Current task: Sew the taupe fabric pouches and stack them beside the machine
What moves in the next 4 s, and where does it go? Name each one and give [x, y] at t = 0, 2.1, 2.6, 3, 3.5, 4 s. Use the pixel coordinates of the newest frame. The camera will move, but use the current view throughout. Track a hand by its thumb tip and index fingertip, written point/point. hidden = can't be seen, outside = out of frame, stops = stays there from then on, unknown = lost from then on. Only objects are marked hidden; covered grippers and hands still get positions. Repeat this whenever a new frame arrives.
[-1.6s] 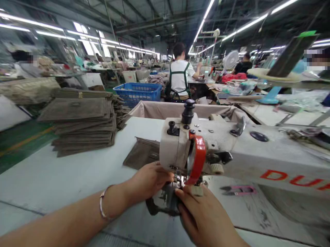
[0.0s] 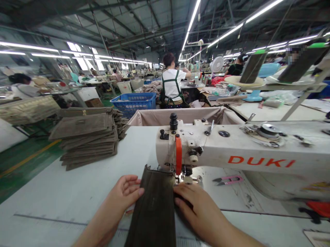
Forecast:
taupe fabric pouch: [154, 209] [154, 207] [155, 209] [154, 204] [156, 199] [156, 198]
pink thread snips: [228, 180] [228, 180] [228, 180] [229, 179] outside outside
left hand: [142, 187]/[138, 180] outside outside [158, 246]/outside [163, 228]/[166, 235] [164, 228]/[167, 235]
right hand: [178, 198]/[171, 194] outside outside [235, 195]/[223, 178] outside outside

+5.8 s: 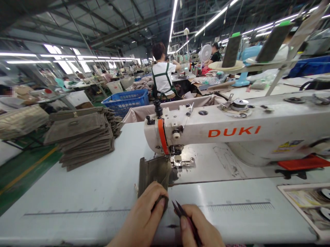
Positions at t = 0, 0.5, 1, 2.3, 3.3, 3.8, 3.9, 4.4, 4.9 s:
taupe fabric pouch: [154, 180] [154, 180] [154, 183] [153, 187] [152, 190] [153, 180] [153, 178] [153, 171] [152, 161]
left hand: [165, 197]/[169, 205] [166, 199]/[171, 207] [163, 209]/[173, 198] [158, 217]/[167, 215] [165, 223]/[176, 225] unknown

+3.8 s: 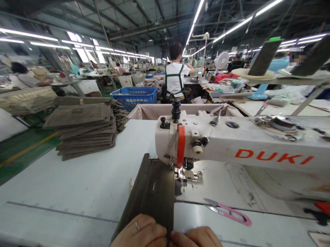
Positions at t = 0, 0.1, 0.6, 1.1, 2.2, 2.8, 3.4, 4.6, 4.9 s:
taupe fabric pouch: [152, 191] [153, 189] [154, 179] [153, 166] [149, 155] [149, 194] [145, 198] [145, 189] [145, 178]

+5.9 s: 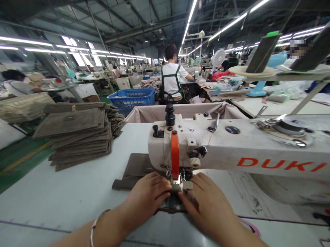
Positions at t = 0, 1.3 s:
left hand: [170, 189]/[172, 189] [168, 182]/[172, 183]
right hand: [183, 192]/[183, 194] [181, 185]/[174, 186]

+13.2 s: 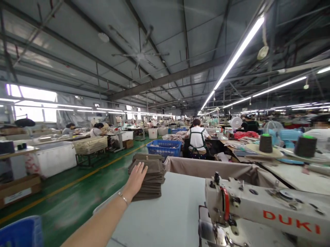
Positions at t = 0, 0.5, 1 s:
taupe fabric pouch: [146, 166] [148, 165] [169, 212]
left hand: [148, 176]/[148, 169] [145, 165]/[144, 162] [168, 241]/[164, 243]

